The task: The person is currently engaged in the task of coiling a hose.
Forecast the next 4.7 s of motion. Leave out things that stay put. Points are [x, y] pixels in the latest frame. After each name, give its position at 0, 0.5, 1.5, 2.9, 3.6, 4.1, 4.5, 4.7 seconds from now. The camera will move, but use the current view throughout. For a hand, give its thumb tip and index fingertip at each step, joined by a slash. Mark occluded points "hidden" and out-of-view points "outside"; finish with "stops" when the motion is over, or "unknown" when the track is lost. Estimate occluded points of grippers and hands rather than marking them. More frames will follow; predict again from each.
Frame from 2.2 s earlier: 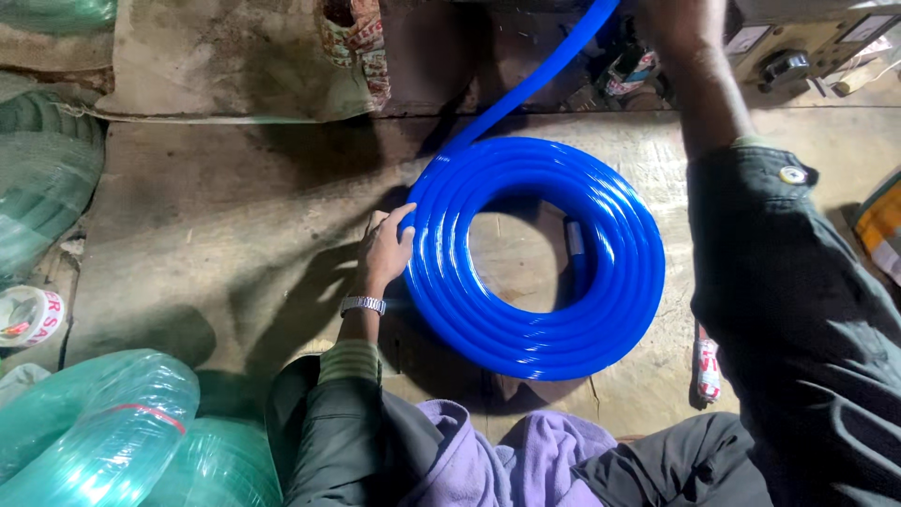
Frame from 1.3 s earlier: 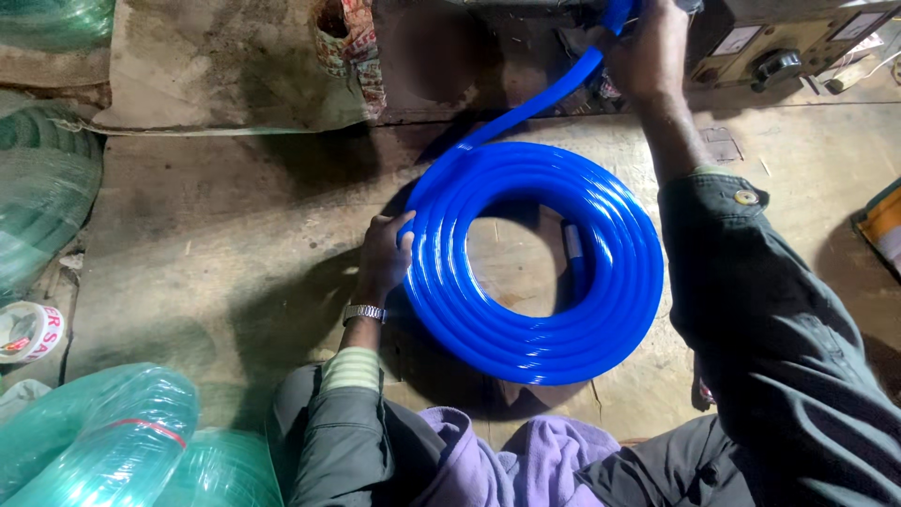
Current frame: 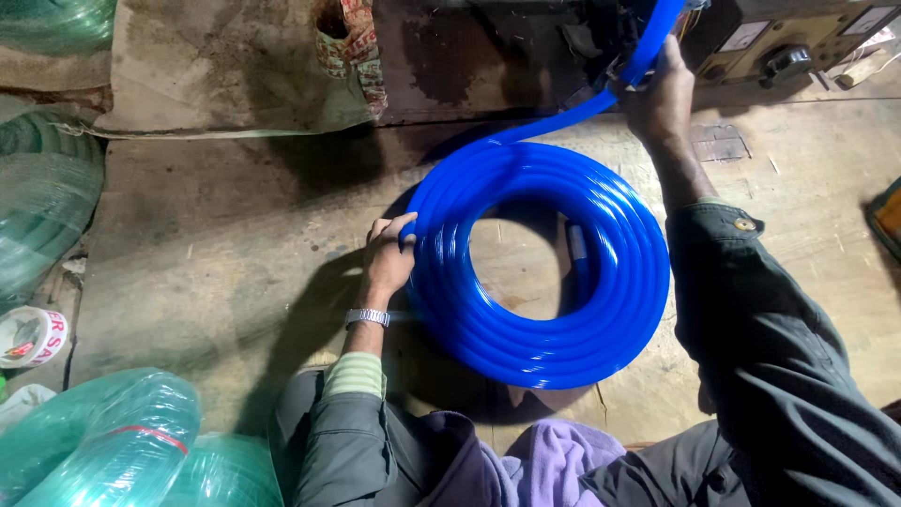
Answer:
blue hose: [536, 176] [537, 174] [537, 173] [554, 170] stops
left hand: [408, 237]/[414, 215] [408, 238]/[413, 215] [391, 227]/[407, 210] [412, 235]/[418, 212] [409, 233]/[419, 213] [413, 238]/[418, 214] [411, 237]/[417, 213] [406, 235]/[416, 214]
right hand: [614, 80]/[640, 59] [615, 96]/[639, 67] [625, 111]/[641, 92] [695, 128]/[722, 108] [691, 169]/[723, 152] [689, 166]/[716, 152] [689, 195]/[713, 180] [678, 201]/[702, 187]

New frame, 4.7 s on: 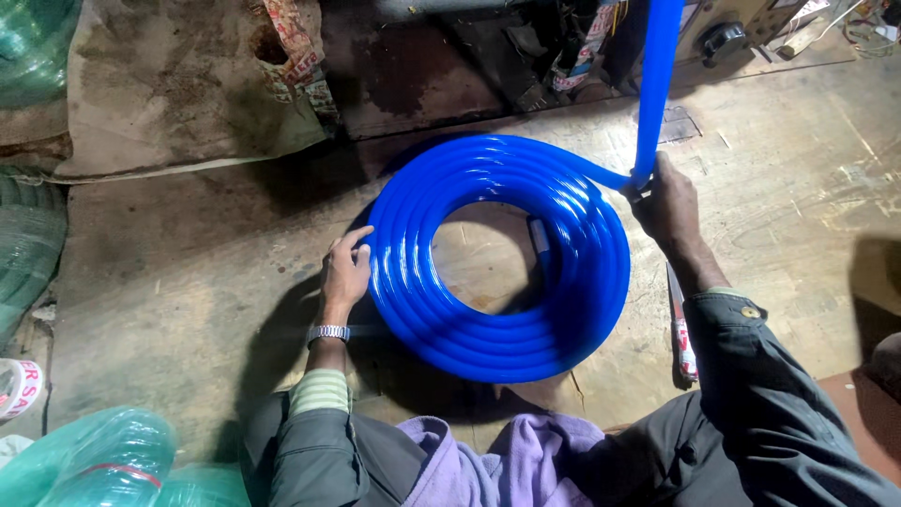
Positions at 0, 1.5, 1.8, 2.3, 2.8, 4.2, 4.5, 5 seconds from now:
blue hose: [500, 172] [508, 181] [509, 181] [514, 182] [556, 196] [572, 179] [565, 181] [542, 182]
left hand: [364, 249]/[372, 227] [368, 268]/[370, 251] [408, 213]/[415, 200] [632, 39]/outside [680, 59]/[636, 35] [629, 203]/[603, 164] [616, 224]/[590, 188] [595, 255]/[574, 235]
right hand: [623, 187]/[643, 171] [637, 234]/[646, 214] [637, 251]/[652, 234] [616, 268]/[634, 246] [610, 274]/[622, 247] [657, 229]/[659, 224] [647, 238]/[652, 232] [614, 259]/[639, 238]

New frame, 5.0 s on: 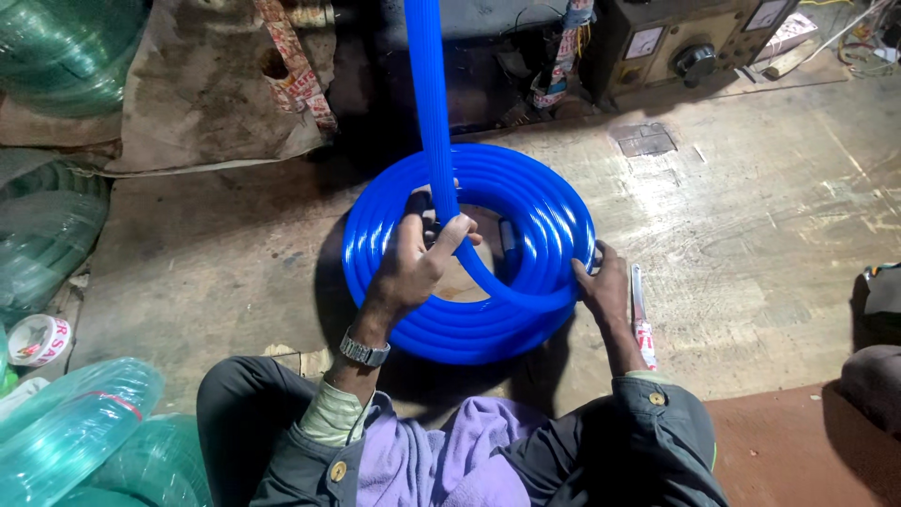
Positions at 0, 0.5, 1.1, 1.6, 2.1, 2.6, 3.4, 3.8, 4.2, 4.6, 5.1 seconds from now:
blue hose: [481, 177] [469, 179] [465, 181] [461, 186] [454, 186] [451, 187] [450, 187] [469, 201] [465, 206] [462, 181] [487, 176]
left hand: [470, 217]/[471, 208] [410, 94]/[403, 91] [413, 174]/[410, 169] [385, 214]/[384, 202] [380, 236]/[381, 222] [361, 248]/[372, 236] [376, 266]/[383, 254] [417, 285]/[417, 275] [406, 304]/[412, 309] [371, 286]/[382, 302] [375, 268]/[370, 283]
right hand: [571, 259]/[598, 242] [570, 260]/[598, 240] [561, 273]/[594, 241] [551, 289]/[585, 255] [554, 292]/[588, 265] [551, 304]/[584, 280] [537, 306]/[573, 277] [558, 303]/[584, 269] [562, 306]/[582, 271] [559, 300]/[586, 269] [547, 306]/[581, 284]

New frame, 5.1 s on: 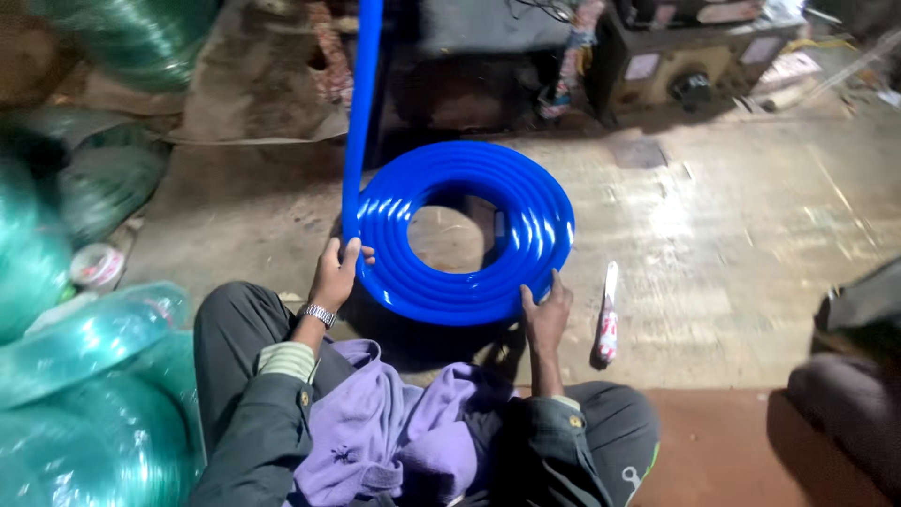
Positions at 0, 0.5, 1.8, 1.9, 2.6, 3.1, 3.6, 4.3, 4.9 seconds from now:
blue hose: [465, 166] [470, 173] [432, 166] [430, 167] [417, 165] [421, 166] stops
left hand: [362, 238]/[359, 253] [367, 240]/[357, 245] [351, 221]/[339, 222] [350, 223]/[339, 223] [332, 192]/[336, 205] [343, 204]/[335, 202] [353, 211]/[342, 202] [356, 214]/[345, 202] [366, 217]/[354, 205]
right hand: [522, 287]/[555, 269] [525, 294]/[558, 271] [488, 291]/[485, 285] [467, 302]/[466, 294] [420, 326]/[409, 305] [413, 327]/[404, 305] [384, 322]/[377, 298] stops

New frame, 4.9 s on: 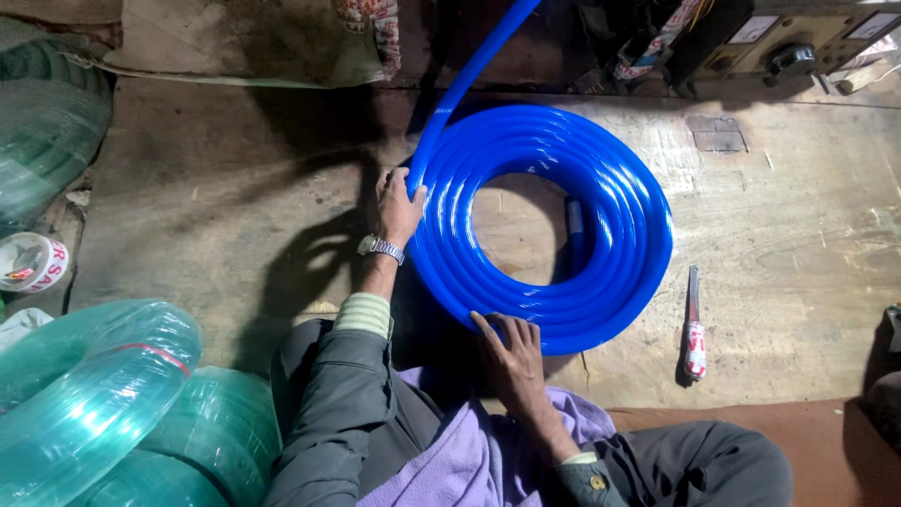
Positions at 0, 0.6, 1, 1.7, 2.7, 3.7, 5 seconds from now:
blue hose: [536, 144] [541, 145] [534, 143] [532, 145] [527, 141] [495, 143] [536, 141]
left hand: [425, 188]/[409, 169] [424, 188]/[407, 171] [424, 189]/[411, 168] [423, 188]/[411, 164] [421, 190]/[411, 165] [419, 190]/[416, 160] [417, 189]/[427, 161]
right hand: [483, 336]/[474, 313] [481, 363]/[485, 327] [485, 355]/[484, 323] [454, 328]/[448, 292] [451, 350]/[448, 304] [489, 159]/[493, 114] unknown

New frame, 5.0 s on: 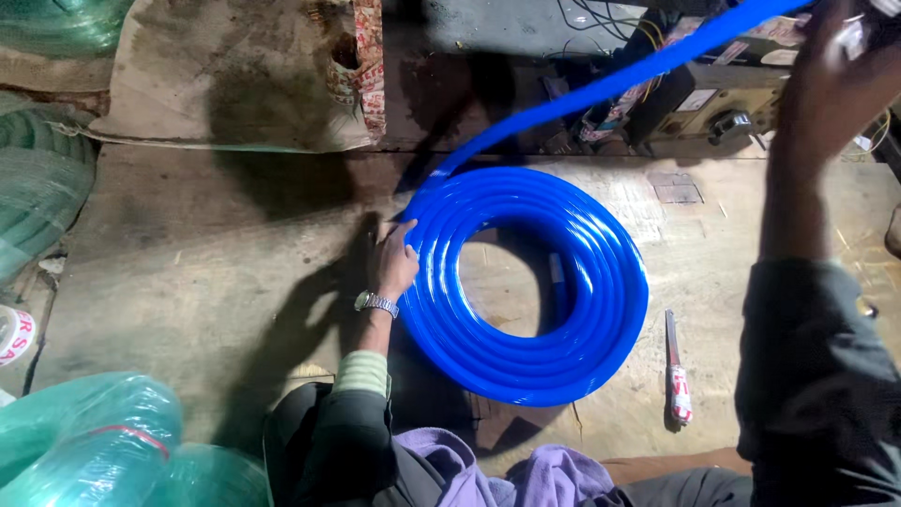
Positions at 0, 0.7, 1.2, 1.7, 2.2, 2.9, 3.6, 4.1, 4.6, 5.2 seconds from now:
blue hose: [518, 200] [525, 197] [528, 195] [526, 195] [525, 194] [527, 194] [531, 195] [528, 196] [527, 195] [539, 198]

